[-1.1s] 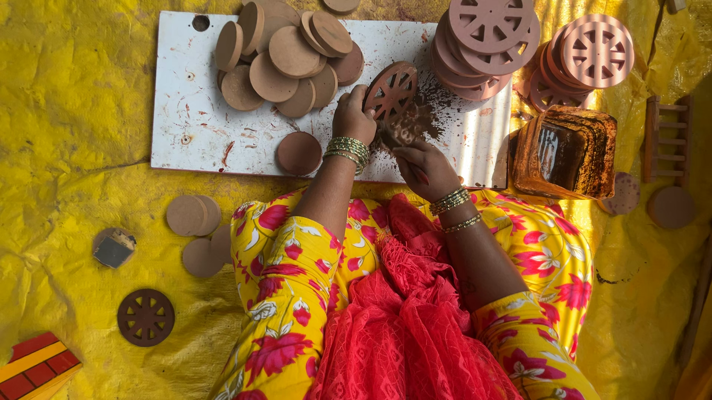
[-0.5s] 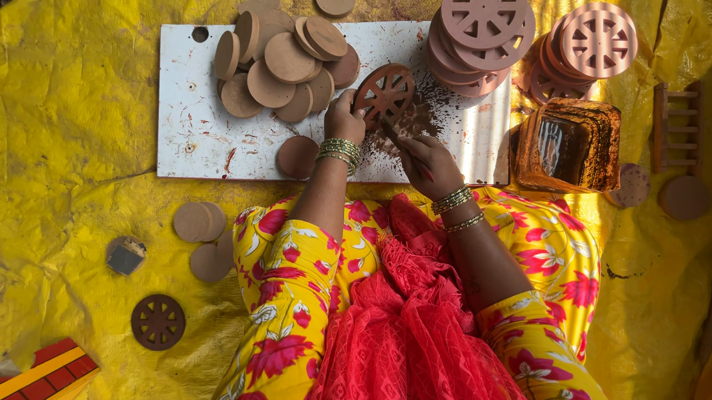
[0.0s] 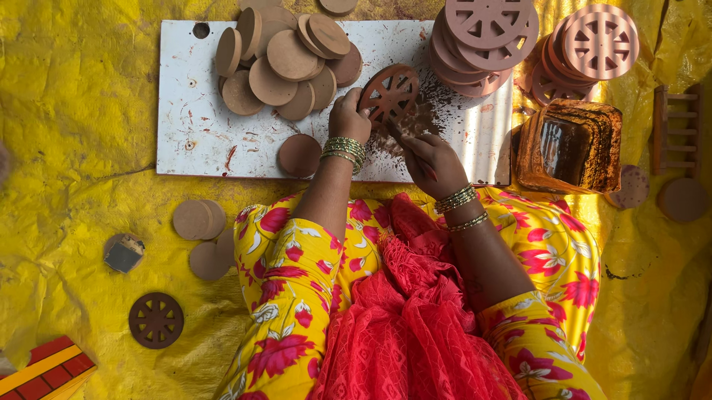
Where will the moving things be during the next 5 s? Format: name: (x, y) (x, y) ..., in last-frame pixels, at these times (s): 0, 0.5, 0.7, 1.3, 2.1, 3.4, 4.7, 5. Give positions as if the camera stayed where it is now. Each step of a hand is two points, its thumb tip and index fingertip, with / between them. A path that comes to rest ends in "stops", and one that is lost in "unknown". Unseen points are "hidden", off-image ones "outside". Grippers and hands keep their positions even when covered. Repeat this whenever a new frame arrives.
brown spoked wooden wheel: (389, 94) (392, 94) (392, 94) (394, 90) (395, 100) (389, 121) (382, 123) (381, 122)
red-handled paintbrush: (408, 149) (402, 153) (411, 147) (416, 137) (425, 136) (422, 130) (418, 133) (420, 137)
left hand: (367, 107)/(361, 85) (370, 109)/(364, 85) (369, 106)/(365, 87) (377, 105)/(373, 86) (373, 109)/(373, 95) (370, 112)/(366, 107) (368, 114)/(357, 103) (368, 114)/(357, 106)
right hand: (406, 152)/(402, 138) (399, 155)/(395, 140) (409, 149)/(406, 133) (414, 141)/(414, 128) (423, 135)/(421, 125) (416, 130)/(415, 122) (415, 135)/(414, 128) (416, 137)/(414, 130)

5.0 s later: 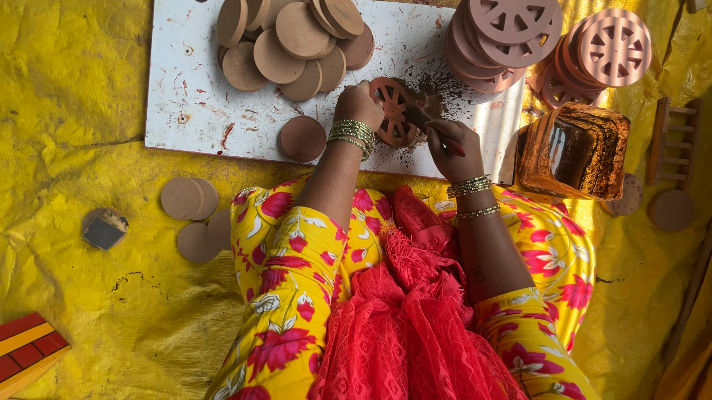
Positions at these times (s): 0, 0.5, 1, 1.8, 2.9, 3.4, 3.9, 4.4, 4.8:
brown spoked wooden wheel: (393, 111) (391, 112) (393, 112) (391, 114) (406, 141) (413, 147) (414, 151) (392, 121) (400, 115)
red-handled paintbrush: (435, 130) (434, 129) (433, 145) (434, 140) (448, 133) (510, 141) (511, 131) (486, 147) (466, 136)
left hand: (380, 101)/(369, 92) (379, 104)/(367, 97) (375, 103)/(367, 88) (374, 105)/(365, 85) (393, 117)/(386, 104) (422, 119)/(441, 109) (421, 156)/(442, 122) (382, 129)/(373, 112) (387, 124)/(380, 103)
right hand: (430, 130)/(429, 122) (429, 130)/(429, 122) (427, 148)/(427, 131) (428, 142)/(429, 124) (443, 138)/(444, 118) (503, 141)/(509, 124) (503, 131)/(508, 115) (484, 144)/(478, 140) (469, 136)/(461, 130)

